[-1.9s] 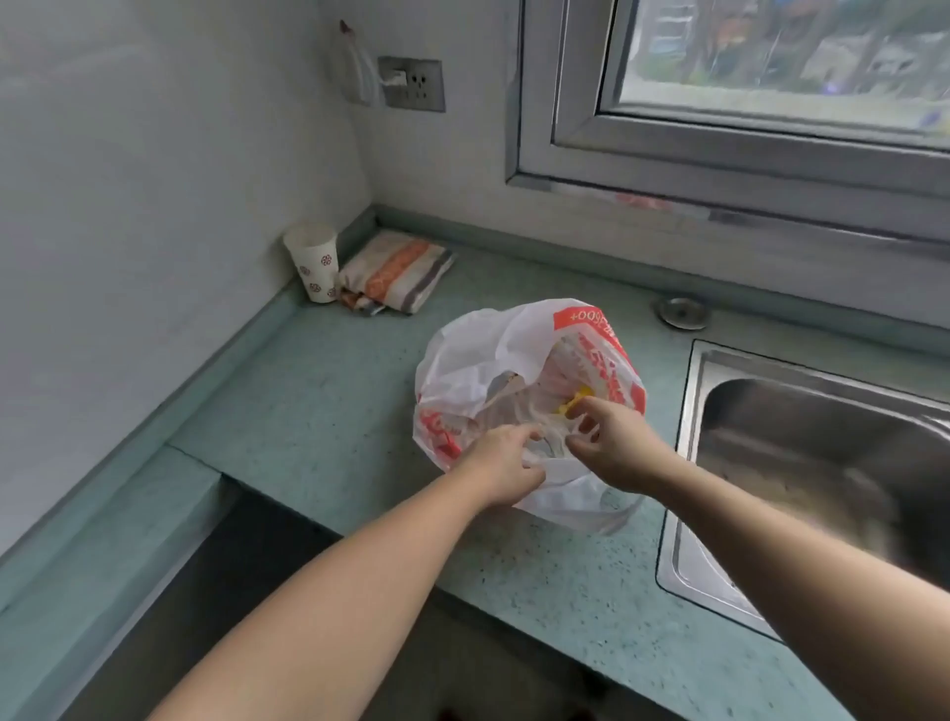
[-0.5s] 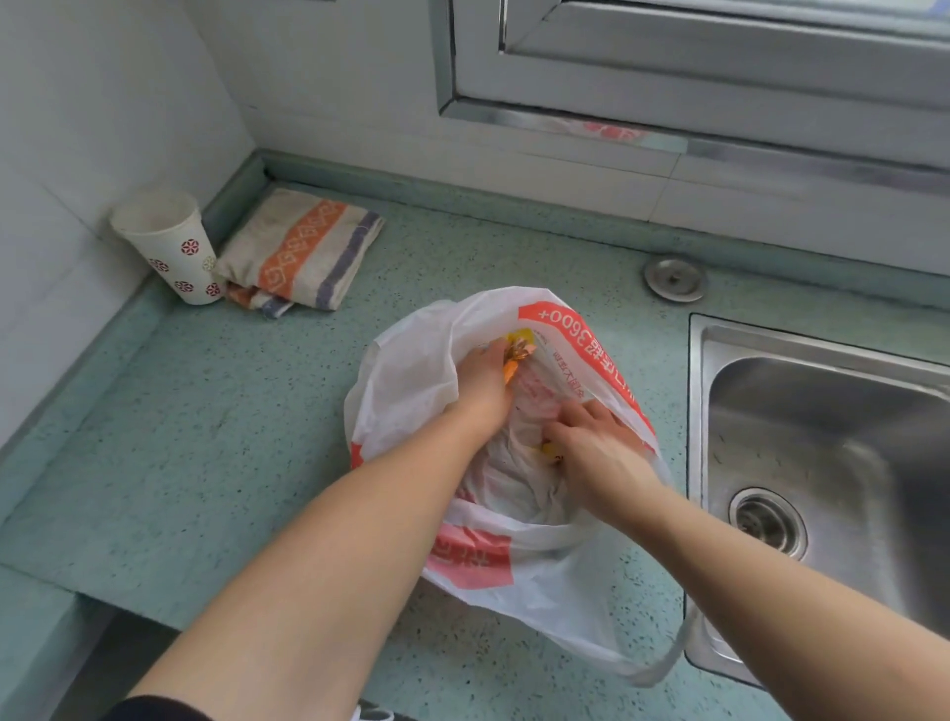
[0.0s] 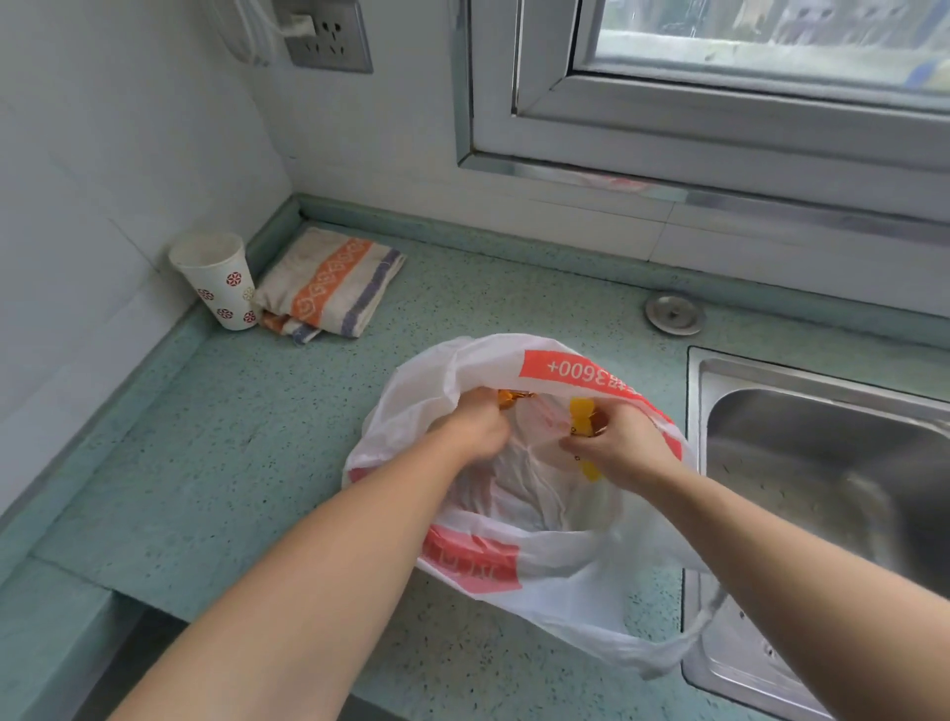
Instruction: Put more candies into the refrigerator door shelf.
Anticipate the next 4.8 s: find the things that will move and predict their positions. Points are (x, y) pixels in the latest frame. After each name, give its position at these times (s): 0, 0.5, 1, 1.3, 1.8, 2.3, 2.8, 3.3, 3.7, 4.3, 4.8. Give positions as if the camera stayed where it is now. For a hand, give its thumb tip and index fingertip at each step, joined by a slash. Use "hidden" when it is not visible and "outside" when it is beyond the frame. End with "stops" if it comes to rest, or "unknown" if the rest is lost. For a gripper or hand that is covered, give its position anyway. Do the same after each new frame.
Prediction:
gold foil-wrapped candy: (508, 397) (529, 385) (643, 276) (794, 369) hidden hidden hidden hidden hidden hidden hidden
yellow candy with black lettering: (585, 434) (607, 368) (896, 315) outside hidden hidden hidden hidden hidden hidden hidden
left hand: (495, 412)/(502, 405) (557, 394)/(537, 406) (651, 285)/(611, 320) (812, 389)/(764, 423) unknown
right hand: (561, 442)/(571, 437) (593, 359)/(583, 399) (896, 308)/(843, 350) outside unknown

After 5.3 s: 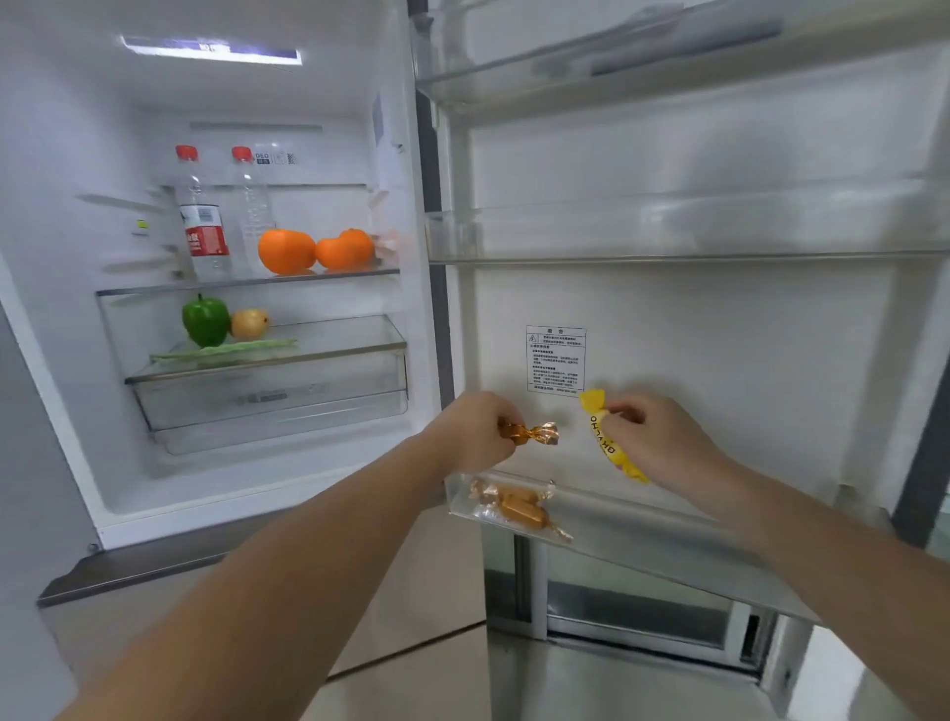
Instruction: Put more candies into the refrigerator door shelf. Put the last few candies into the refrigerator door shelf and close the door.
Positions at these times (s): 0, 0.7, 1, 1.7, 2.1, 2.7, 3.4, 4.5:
gold foil-wrapped candy: (522, 433) (516, 463) (513, 485) (513, 485) (513, 485) (513, 485) hidden hidden
yellow candy with black lettering: (612, 443) (582, 474) (554, 477) (541, 472) (541, 472) (541, 472) hidden hidden
left hand: (512, 438)/(524, 435) (521, 449)/(533, 449) (503, 416)/(523, 416) (487, 424)/(499, 415) (584, 430)/(586, 409) (766, 544)/(792, 497) unknown
right hand: (603, 419)/(592, 431) (574, 463)/(562, 450) (556, 466)/(537, 462) (540, 434)/(534, 425) (634, 432)/(635, 414) outside unknown

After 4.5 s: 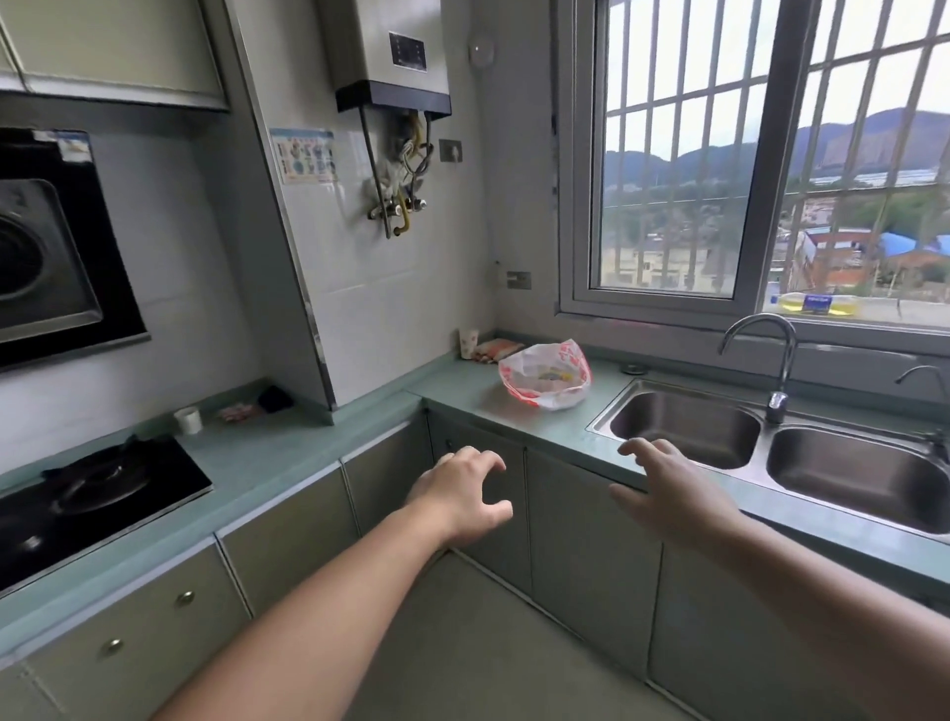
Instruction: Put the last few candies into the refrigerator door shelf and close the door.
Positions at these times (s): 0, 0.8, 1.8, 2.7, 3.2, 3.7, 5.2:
light blue wrapped candy: hidden hidden hidden (551, 365) (552, 377) (540, 378) (567, 319)
yellow candy with black lettering: hidden (564, 375) (564, 375) (564, 375) (559, 374) (556, 380) (612, 328)
left hand: (510, 500)/(505, 465) (497, 402)/(498, 390) (528, 363)/(531, 357) (543, 367)/(551, 364) (546, 375)/(554, 374) (537, 376)/(538, 378) (565, 316)/(568, 320)
right hand: (606, 480)/(618, 446) (550, 393)/(559, 382) (548, 353)/(556, 347) (560, 359)/(564, 362) (560, 364)/(553, 363) (549, 372)/(550, 373) (594, 317)/(590, 328)

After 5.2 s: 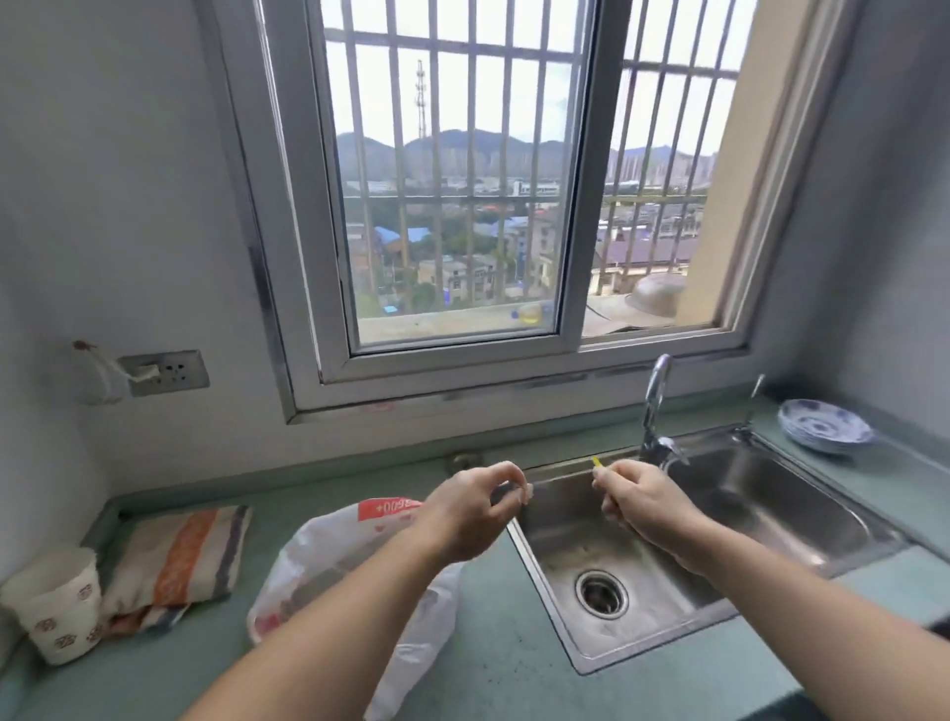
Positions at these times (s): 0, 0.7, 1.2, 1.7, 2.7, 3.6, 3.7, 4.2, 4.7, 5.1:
light blue wrapped candy: (520, 489) outside hidden hidden hidden hidden hidden hidden hidden hidden
left hand: (528, 488)/(526, 492) outside unknown

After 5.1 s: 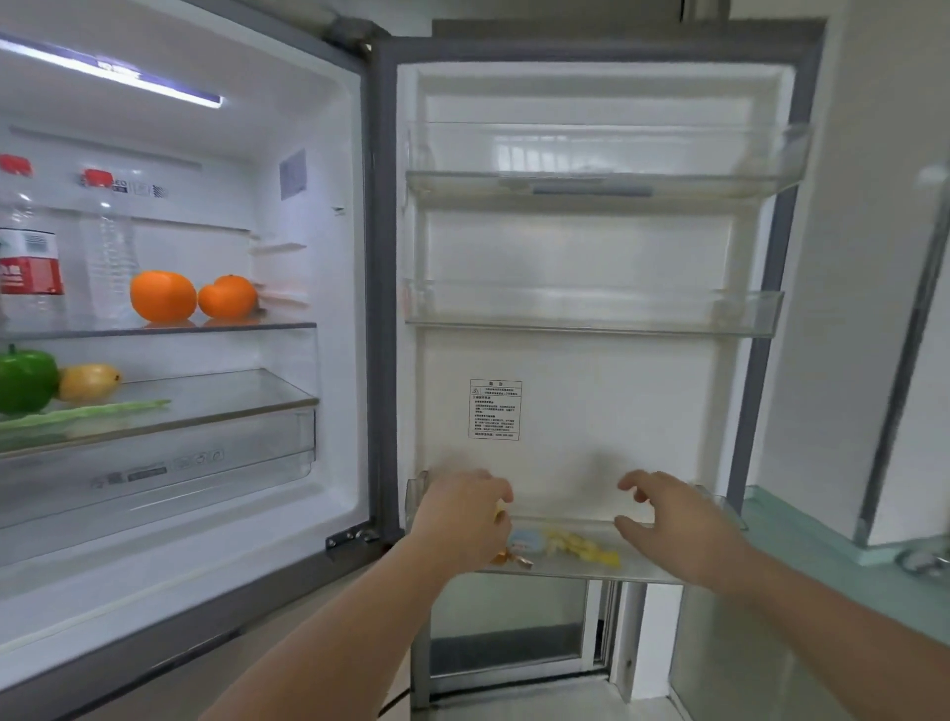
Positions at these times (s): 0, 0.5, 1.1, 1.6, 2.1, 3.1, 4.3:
upper refrigerator door: (586, 320) (586, 320) (568, 326) (603, 340) (628, 350) (344, 391) (107, 316)
left hand: (510, 499)/(516, 487) (589, 523)/(585, 489) (722, 526)/(699, 519) (766, 547)/(727, 568) (772, 653)/(730, 657) unknown
right hand: (614, 510)/(614, 478) (751, 558)/(737, 510) (818, 526)/(797, 487) (803, 459)/(777, 448) (856, 466)/(823, 435) outside/(246, 688) outside

